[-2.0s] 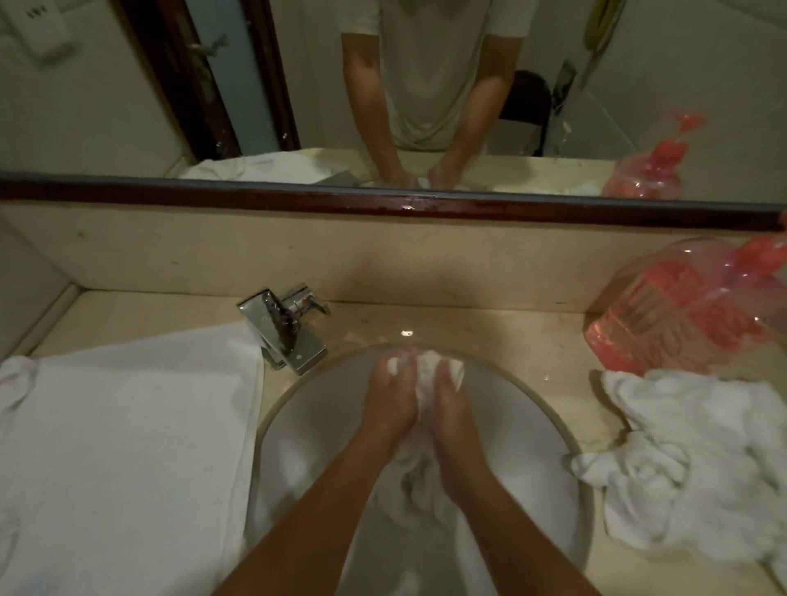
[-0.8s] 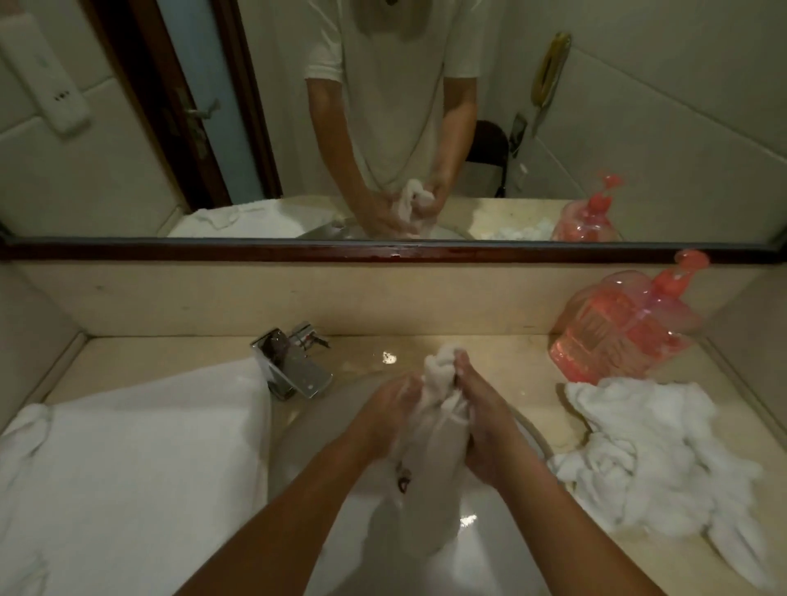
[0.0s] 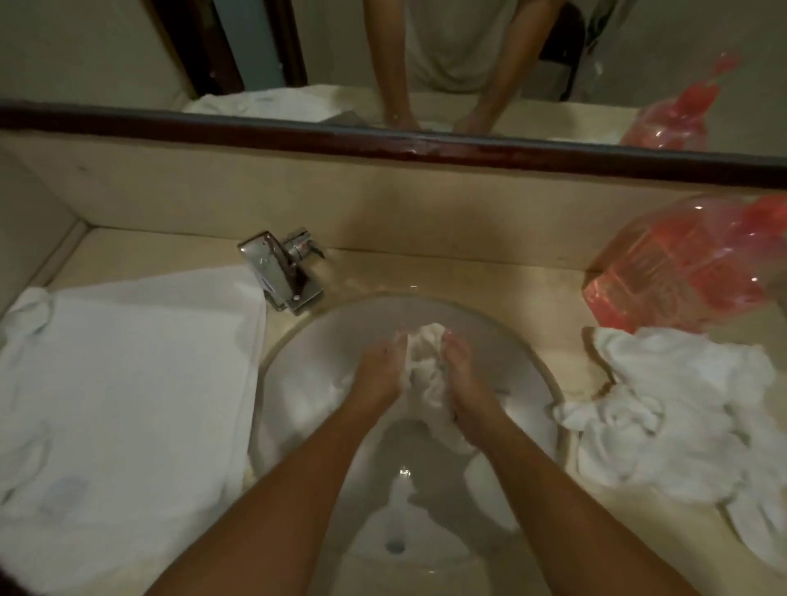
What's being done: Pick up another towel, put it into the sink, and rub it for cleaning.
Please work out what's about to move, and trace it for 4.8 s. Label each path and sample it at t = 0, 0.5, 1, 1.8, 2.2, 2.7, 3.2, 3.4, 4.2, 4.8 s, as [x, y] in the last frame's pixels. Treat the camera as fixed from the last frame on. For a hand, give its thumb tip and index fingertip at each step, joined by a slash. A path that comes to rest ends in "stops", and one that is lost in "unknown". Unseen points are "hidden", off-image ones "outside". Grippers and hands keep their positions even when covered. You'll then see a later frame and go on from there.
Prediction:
white towel with brown flower emblem: [427, 383] [446, 358] [417, 383] [449, 362] [429, 353] [426, 360] [445, 331] [429, 361] [441, 379] [446, 351]
left hand: [402, 323]/[417, 359] [437, 305]/[456, 320] [397, 321]/[417, 343] [420, 298]/[440, 329] [416, 273]/[453, 306] [415, 295]/[435, 318] [432, 302]/[457, 320] [412, 296]/[437, 332] [404, 308]/[418, 331] [433, 315]/[454, 340]
right hand: [442, 338]/[422, 340] [461, 306]/[444, 309] [430, 331]/[433, 351] [498, 321]/[459, 328] [456, 296]/[443, 298] [450, 303]/[438, 305] [467, 287]/[454, 292] [451, 317]/[428, 325] [478, 333]/[466, 339] [448, 319]/[441, 325]

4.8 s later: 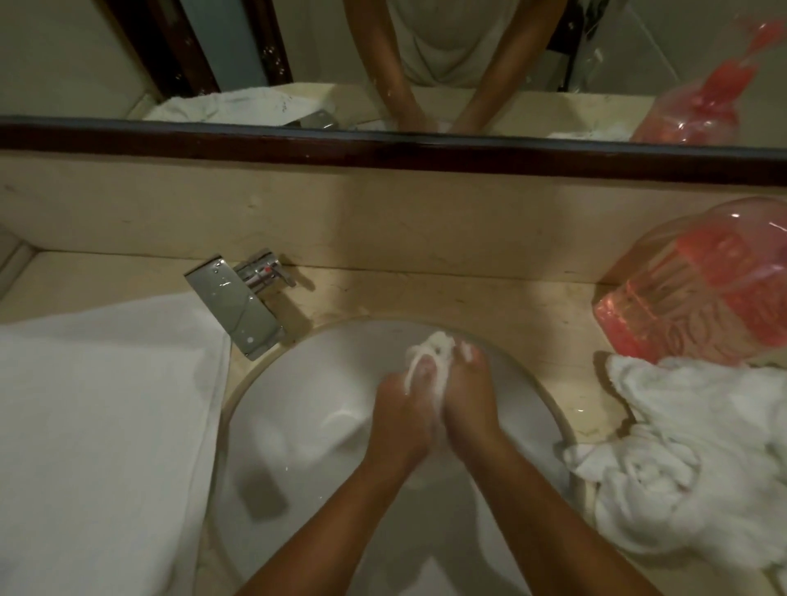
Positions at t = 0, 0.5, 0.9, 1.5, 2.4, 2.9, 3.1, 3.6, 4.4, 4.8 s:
white towel with brown flower emblem: [437, 387] [435, 389] [416, 409] [434, 429] [421, 405] [424, 405] [420, 410] [431, 417] [397, 411] [412, 407]
left hand: [419, 347]/[445, 375] [415, 334]/[433, 365] [386, 326]/[414, 361] [383, 377]/[398, 386] [412, 342]/[425, 363] [419, 378]/[408, 399] [413, 414]/[392, 413] [381, 355]/[398, 369] [376, 350]/[394, 370] [394, 347]/[413, 369]
right hand: [439, 348]/[431, 355] [434, 350]/[422, 356] [445, 339]/[422, 373] [486, 390]/[468, 392] [433, 378]/[418, 376] [428, 396]/[432, 396] [428, 412]/[419, 432] [490, 371]/[474, 374] [412, 393]/[409, 394] [438, 382]/[424, 386]

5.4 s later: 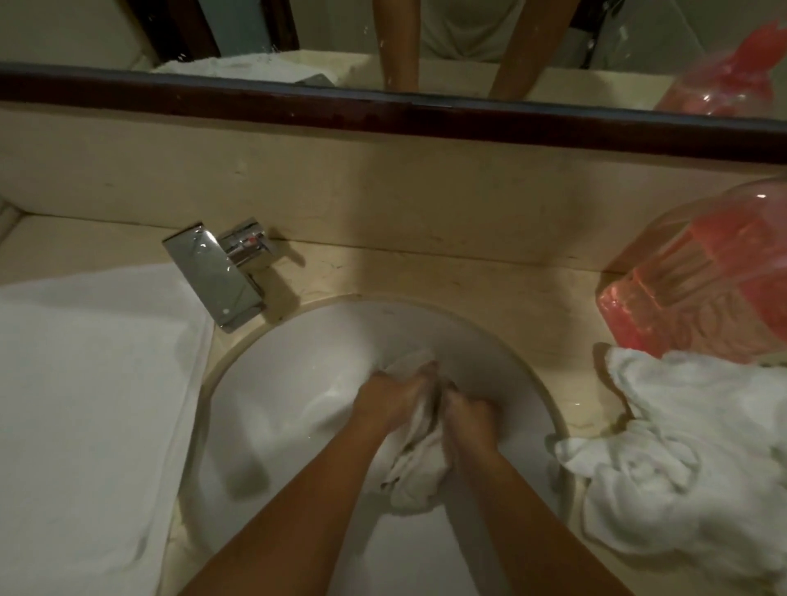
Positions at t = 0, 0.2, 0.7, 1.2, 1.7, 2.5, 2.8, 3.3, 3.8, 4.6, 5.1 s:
white towel with brown flower emblem: [416, 440] [420, 424] [389, 391] [386, 409] [381, 415] [431, 419] [414, 455] [409, 437] [450, 391] hidden hidden
left hand: [441, 357]/[400, 375] [412, 361]/[411, 376] [392, 294]/[407, 331] [398, 317]/[408, 366] [366, 324]/[404, 341] [373, 246]/[379, 302] [424, 341]/[404, 312] [360, 299]/[400, 332] [450, 303]/[462, 339] [494, 53]/[477, 108] outside
right hand: [437, 380]/[439, 397] [437, 371]/[427, 383] [432, 337]/[410, 333] [444, 318]/[425, 312] [402, 323]/[396, 330] [501, 328]/[482, 321] [458, 292]/[424, 300] [503, 333]/[484, 326] [479, 279]/[444, 311] outside/[750, 200] outside

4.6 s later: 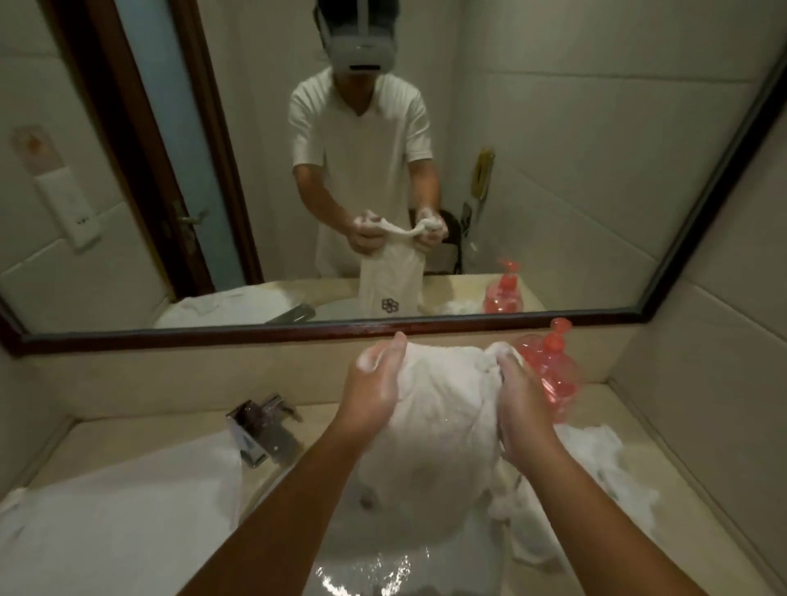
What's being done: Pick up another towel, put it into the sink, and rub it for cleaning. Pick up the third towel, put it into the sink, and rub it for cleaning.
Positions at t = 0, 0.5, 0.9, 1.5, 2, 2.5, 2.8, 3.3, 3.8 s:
white towel with brown flower emblem: [433, 436] [588, 438] [558, 478] hidden hidden hidden hidden [533, 451] [533, 451]
plain white towel: [117, 535] [117, 535] [117, 535] [117, 535] [106, 557] [119, 555] [140, 573] [404, 505] [541, 423]
left hand: [397, 334]/[396, 337] [550, 323]/[549, 340] [534, 422]/[531, 429] [214, 451]/[224, 457] [111, 472]/[96, 450] [98, 461]/[88, 474] [129, 457]/[124, 481] [364, 387]/[353, 407] [514, 327]/[504, 349]
right hand: [494, 345]/[482, 354] [662, 329]/[646, 337] [603, 424]/[595, 433] [243, 454]/[235, 465] [166, 455]/[173, 430] [163, 452]/[180, 454] [194, 442]/[200, 454] [438, 406]/[435, 420] [585, 331]/[569, 357]

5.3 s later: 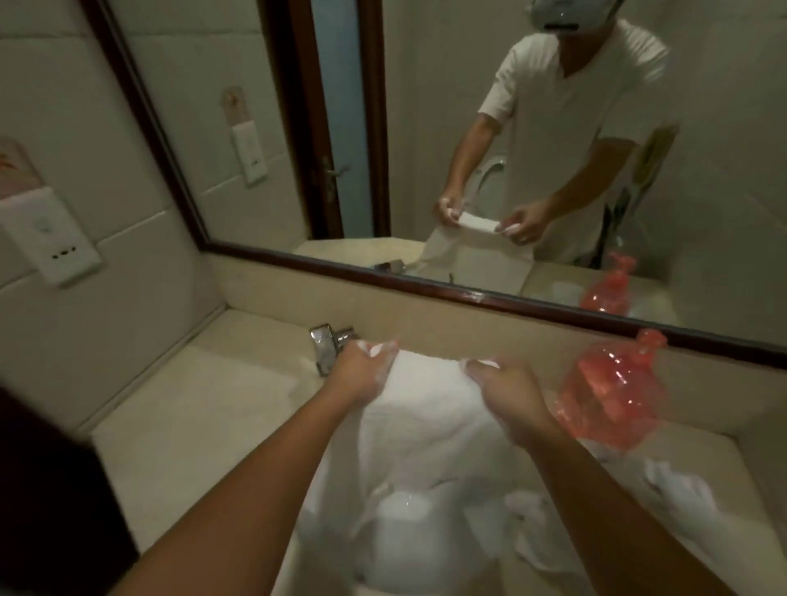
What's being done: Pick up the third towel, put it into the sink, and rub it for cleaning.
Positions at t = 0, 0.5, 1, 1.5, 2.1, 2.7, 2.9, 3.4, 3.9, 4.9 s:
plain white towel: [418, 449] [383, 500] [385, 500] [380, 507] [390, 521] [384, 518] [383, 514] [381, 515] [386, 494] [374, 515]
left hand: [399, 334]/[385, 359] [384, 425]/[377, 437] [382, 406]/[394, 421] [375, 412]/[391, 422] [389, 407]/[404, 415] [381, 407]/[401, 413] [379, 401]/[399, 410] [384, 416]/[405, 412] [378, 396]/[390, 401] [371, 394]/[386, 409]
right hand: [464, 361]/[469, 381] [416, 430]/[420, 433] [415, 427]/[410, 429] [405, 428]/[402, 434] [407, 409]/[401, 411] [409, 412]/[403, 417] [411, 406]/[406, 413] [423, 405]/[384, 410] [427, 398]/[419, 396] [394, 415]/[385, 426]

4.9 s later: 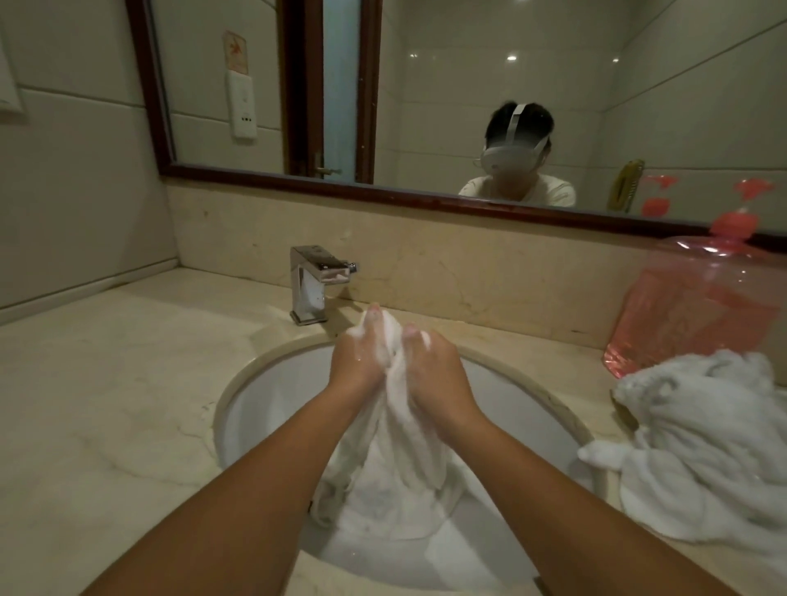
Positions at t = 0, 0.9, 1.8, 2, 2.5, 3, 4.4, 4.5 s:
plain white towel: [391, 442] [397, 414] [406, 442] [387, 434] [408, 418] [405, 415] stops
left hand: [379, 300]/[393, 338] [384, 308]/[372, 322] [424, 316]/[426, 357] [389, 305]/[396, 334] [405, 319]/[410, 321] [395, 315]/[374, 320] [372, 324]/[406, 342] [387, 333]/[408, 342]
right hand: [410, 327]/[396, 347] [461, 323]/[461, 327] [439, 311]/[426, 327] [407, 334]/[388, 353] [433, 315]/[416, 326] [439, 324]/[436, 326] [422, 350]/[434, 343] [427, 346]/[430, 342]

